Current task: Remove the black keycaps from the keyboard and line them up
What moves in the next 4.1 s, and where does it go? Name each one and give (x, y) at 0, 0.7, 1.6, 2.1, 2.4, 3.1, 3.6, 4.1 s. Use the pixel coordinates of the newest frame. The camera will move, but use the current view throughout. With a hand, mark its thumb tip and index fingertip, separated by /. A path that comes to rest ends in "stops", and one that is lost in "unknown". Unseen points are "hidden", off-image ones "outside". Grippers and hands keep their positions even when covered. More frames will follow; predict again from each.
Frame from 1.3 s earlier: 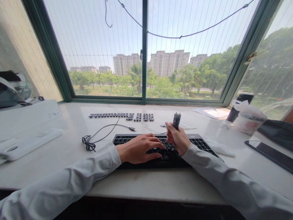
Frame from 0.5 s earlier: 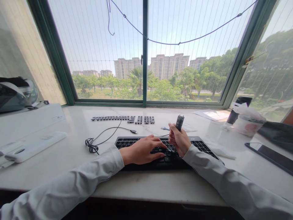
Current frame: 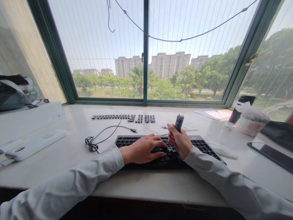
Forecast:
black keycap puller tool: (179, 125) (178, 124) (179, 129) (180, 129) (180, 133) (183, 123) (177, 125) (181, 125)
left hand: (165, 156)/(168, 149) (165, 155)/(168, 149) (174, 152)/(168, 149) (173, 155)/(170, 149) (173, 154)/(170, 149) (173, 152)/(170, 147) (168, 146)/(169, 149) (173, 152)/(170, 148)

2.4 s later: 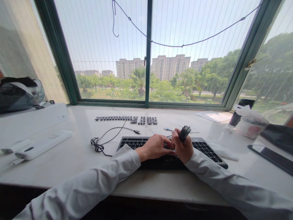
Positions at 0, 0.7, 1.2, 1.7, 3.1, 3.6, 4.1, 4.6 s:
black keycap puller tool: (183, 134) (186, 125) (180, 128) (184, 127) (184, 131) (187, 129) (190, 126) (184, 128)
left hand: (177, 155)/(173, 150) (177, 153)/(173, 148) (172, 148)/(172, 150) (176, 153)/(173, 149) (176, 154)/(173, 149) (177, 153)/(173, 149) (172, 149)/(174, 149) (171, 149)/(173, 150)
right hand: (171, 131)/(177, 140) (173, 125)/(180, 133) (169, 128)/(175, 136) (172, 125)/(179, 134) (172, 129)/(178, 138) unknown

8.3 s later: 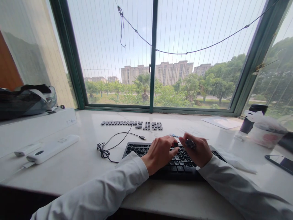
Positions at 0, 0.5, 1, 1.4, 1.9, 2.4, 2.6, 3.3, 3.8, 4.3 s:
black keycap puller tool: (190, 144) (180, 142) (180, 145) (179, 146) (179, 145) (180, 144) (180, 143) (183, 139) stops
black keycap: (175, 144) (172, 142) (172, 144) (169, 143) (169, 143) (169, 143) (169, 142) (158, 132) (143, 127) (133, 123)
left hand: (178, 148)/(176, 145) (174, 145)/(172, 143) (173, 147)/(173, 142) (170, 145)/(172, 141) (169, 146)/(170, 141) (170, 146)/(169, 142) (169, 145)/(168, 140) (157, 134)/(157, 130) (134, 120)/(133, 118) (133, 126)/(133, 124)
right hand: (180, 139)/(186, 146) (176, 142)/(177, 143) (178, 146)/(175, 145) (178, 147)/(173, 143) (181, 147)/(173, 142) (182, 146)/(175, 141) (182, 145)/(176, 141) (184, 141)/(180, 138) stops

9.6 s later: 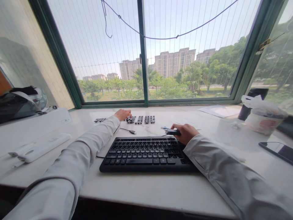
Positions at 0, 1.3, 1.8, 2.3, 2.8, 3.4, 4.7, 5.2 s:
black keycap puller tool: (174, 132) (174, 132) (174, 133) (174, 132) (173, 131) (180, 120) (170, 127) (167, 127)
left hand: (129, 117)/(131, 119) (130, 118)/(129, 119) (130, 118)/(129, 118) (132, 114)/(131, 116) (157, 136)/(157, 136) (152, 161)/(159, 135) (160, 149)/(158, 148) (158, 149)/(156, 149)
right hand: (175, 134)/(172, 132) (174, 134)/(171, 131) (174, 133)/(171, 132) (174, 134)/(171, 132) (174, 133)/(171, 131) (169, 121)/(170, 123) (159, 125)/(164, 132) (157, 125)/(162, 133)

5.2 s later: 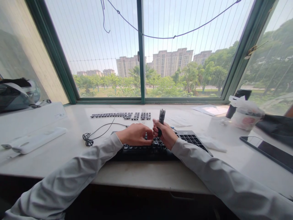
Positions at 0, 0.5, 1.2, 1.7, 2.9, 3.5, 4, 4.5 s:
black keycap puller tool: (161, 121) (162, 121) (159, 122) hidden (158, 124) (157, 125) (168, 119) (169, 119)
left hand: (152, 142)/(151, 141) (152, 141)/(148, 140) (157, 145)/(156, 140) (158, 145)/(154, 142) (155, 145)/(152, 143) (155, 143)/(152, 142) (156, 145)/(157, 141) (159, 147)/(158, 141)

